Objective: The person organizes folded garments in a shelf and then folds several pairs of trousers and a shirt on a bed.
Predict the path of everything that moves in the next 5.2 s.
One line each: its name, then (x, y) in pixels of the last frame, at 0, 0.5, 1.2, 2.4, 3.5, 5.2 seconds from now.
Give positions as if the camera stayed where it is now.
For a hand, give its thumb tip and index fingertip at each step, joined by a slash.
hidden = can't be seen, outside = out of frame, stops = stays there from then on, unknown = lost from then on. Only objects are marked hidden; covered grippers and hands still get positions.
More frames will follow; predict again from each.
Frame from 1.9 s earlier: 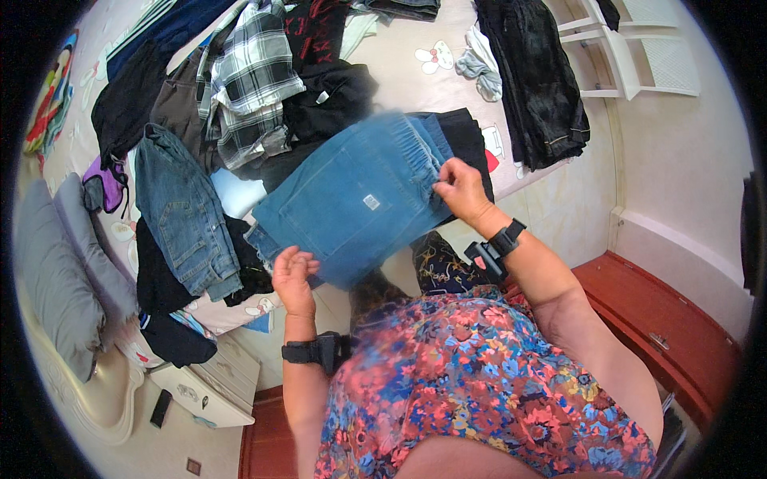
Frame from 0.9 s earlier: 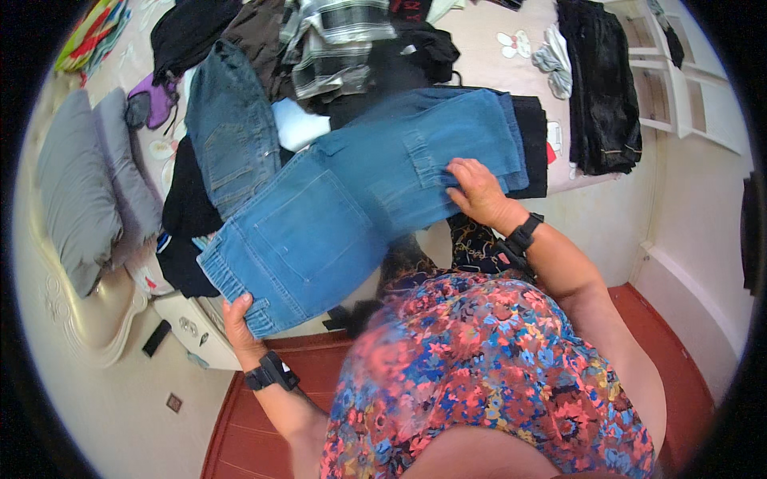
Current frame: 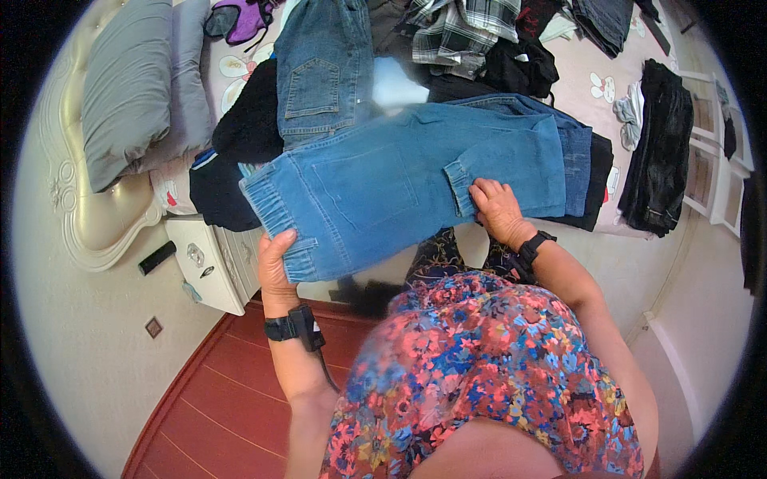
light blue elastic-waist jeans: (395, 186) (405, 182) (415, 179) (434, 168) (428, 175) (511, 149)
left hand: (290, 230)/(294, 210) (282, 222)/(292, 202) (272, 218)/(284, 200) (333, 202)/(340, 169) (329, 229)/(337, 193) (258, 253)/(262, 240)
right hand: (483, 210)/(472, 190) (489, 208)/(481, 190) (556, 174)/(554, 156) (483, 93)/(471, 95) (434, 69)/(423, 65) (651, 138)/(652, 137)

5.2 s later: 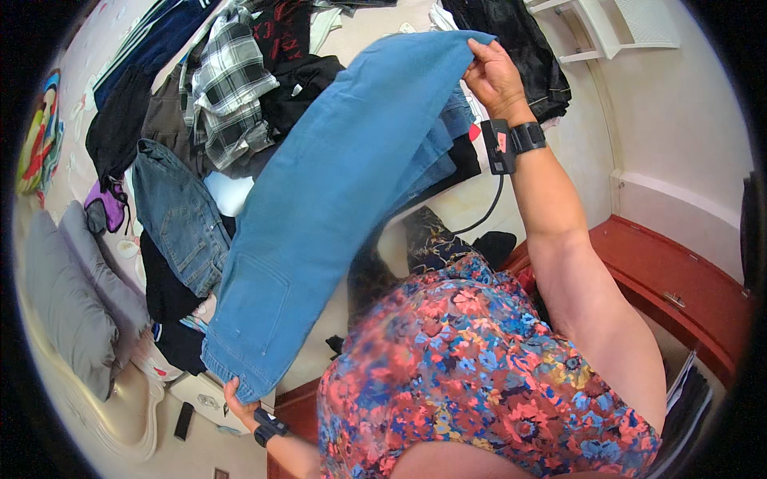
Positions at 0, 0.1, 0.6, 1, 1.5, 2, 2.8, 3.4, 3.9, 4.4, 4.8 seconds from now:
light blue elastic-waist jeans: (330, 186) (332, 197) (326, 206) (315, 218) (314, 240) (311, 225) (273, 225) (283, 177) (342, 180) (334, 186) (339, 186)
left hand: (231, 380)/(230, 368) (227, 380)/(228, 367) (219, 381)/(217, 367) (215, 384)/(213, 376) (209, 393)/(197, 378) (220, 370)/(206, 345) (272, 308)/(251, 272) (188, 368)/(170, 326) (269, 269)/(265, 262) (273, 254)/(261, 252) (272, 266)/(267, 261)
right hand: (469, 49)/(469, 47) (463, 93)/(462, 88) (466, 110)/(462, 116) (475, 104)/(476, 112) (507, 70)/(505, 66) (506, 81)/(501, 72) (309, 304)/(265, 283) (365, 206)/(337, 143) (443, 152)/(437, 144) (428, 154)/(430, 148) (434, 152)/(432, 144)

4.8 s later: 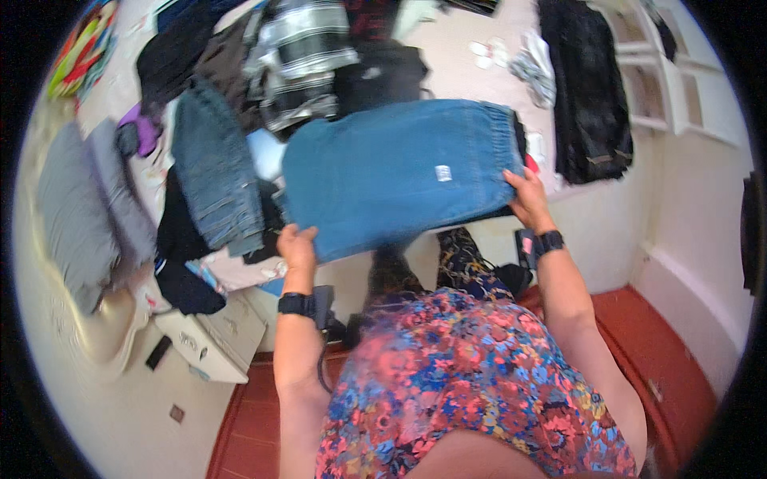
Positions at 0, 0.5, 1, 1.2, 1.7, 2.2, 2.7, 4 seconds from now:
light blue elastic-waist jeans: (401, 171) (410, 184) (198, 166) (209, 167) stops
dark blue frayed denim shorts: (464, 214) (464, 214) (464, 214) (464, 214) (446, 176) (464, 167) (461, 164) (423, 174)
gray denim shorts: outside outside outside outside outside outside outside (512, 102)
left hand: (311, 230)/(306, 223) (314, 256)/(310, 229) (219, 301)/(204, 293) (257, 291)/(249, 281) (322, 236)/(318, 221) (347, 214)/(346, 201) (369, 195)/(355, 187) (375, 182)/(360, 178)
right hand: (506, 170)/(505, 162) (534, 185)/(537, 153) (367, 55)/(360, 33) (505, 124)/(504, 116) (507, 163)/(514, 152) (523, 181)/(525, 168) (530, 58)/(534, 57) (521, 192)/(523, 158)

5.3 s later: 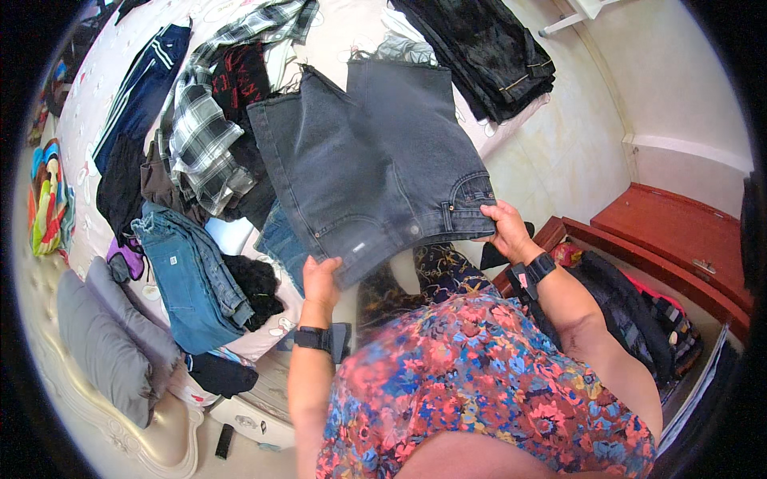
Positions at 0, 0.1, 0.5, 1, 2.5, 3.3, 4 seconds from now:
gray denim shorts: (372, 162) (374, 163) (374, 165) (318, 167) (364, 184) stops
left hand: (339, 260)/(332, 241) (341, 261)/(334, 241) (348, 261)/(340, 240) (345, 260)/(343, 244) (293, 245)/(274, 233) (303, 264)/(289, 258) (306, 258)/(296, 248)
right hand: (484, 207)/(476, 205) (485, 207)/(479, 202) (476, 202)/(474, 164) (368, 256)/(347, 238) (474, 172)/(474, 170) (436, 157)/(450, 129) (438, 153)/(442, 132)

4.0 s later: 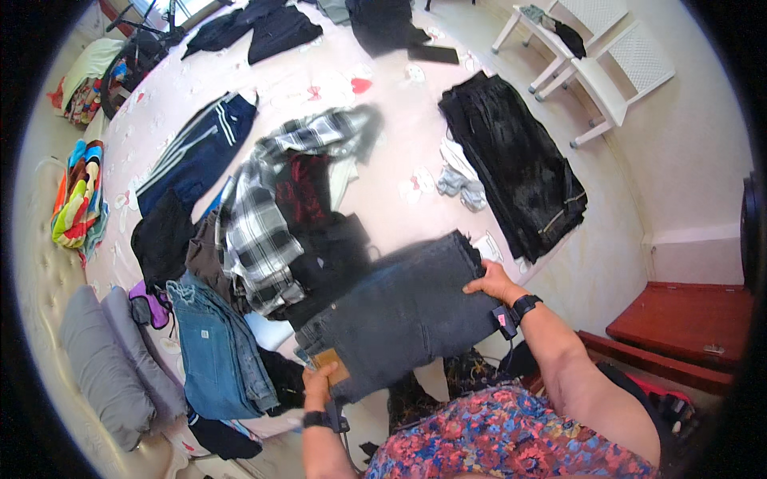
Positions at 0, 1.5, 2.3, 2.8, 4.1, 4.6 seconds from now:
gray denim shorts: (401, 314) (417, 297) stops
left hand: (338, 363)/(329, 352) (318, 403)/(313, 403) (425, 347)/(419, 351) (433, 345)/(429, 344) (570, 247)/(563, 246) (528, 158)/(517, 157)
right hand: (470, 289)/(474, 268) (632, 430)/(635, 424) unknown

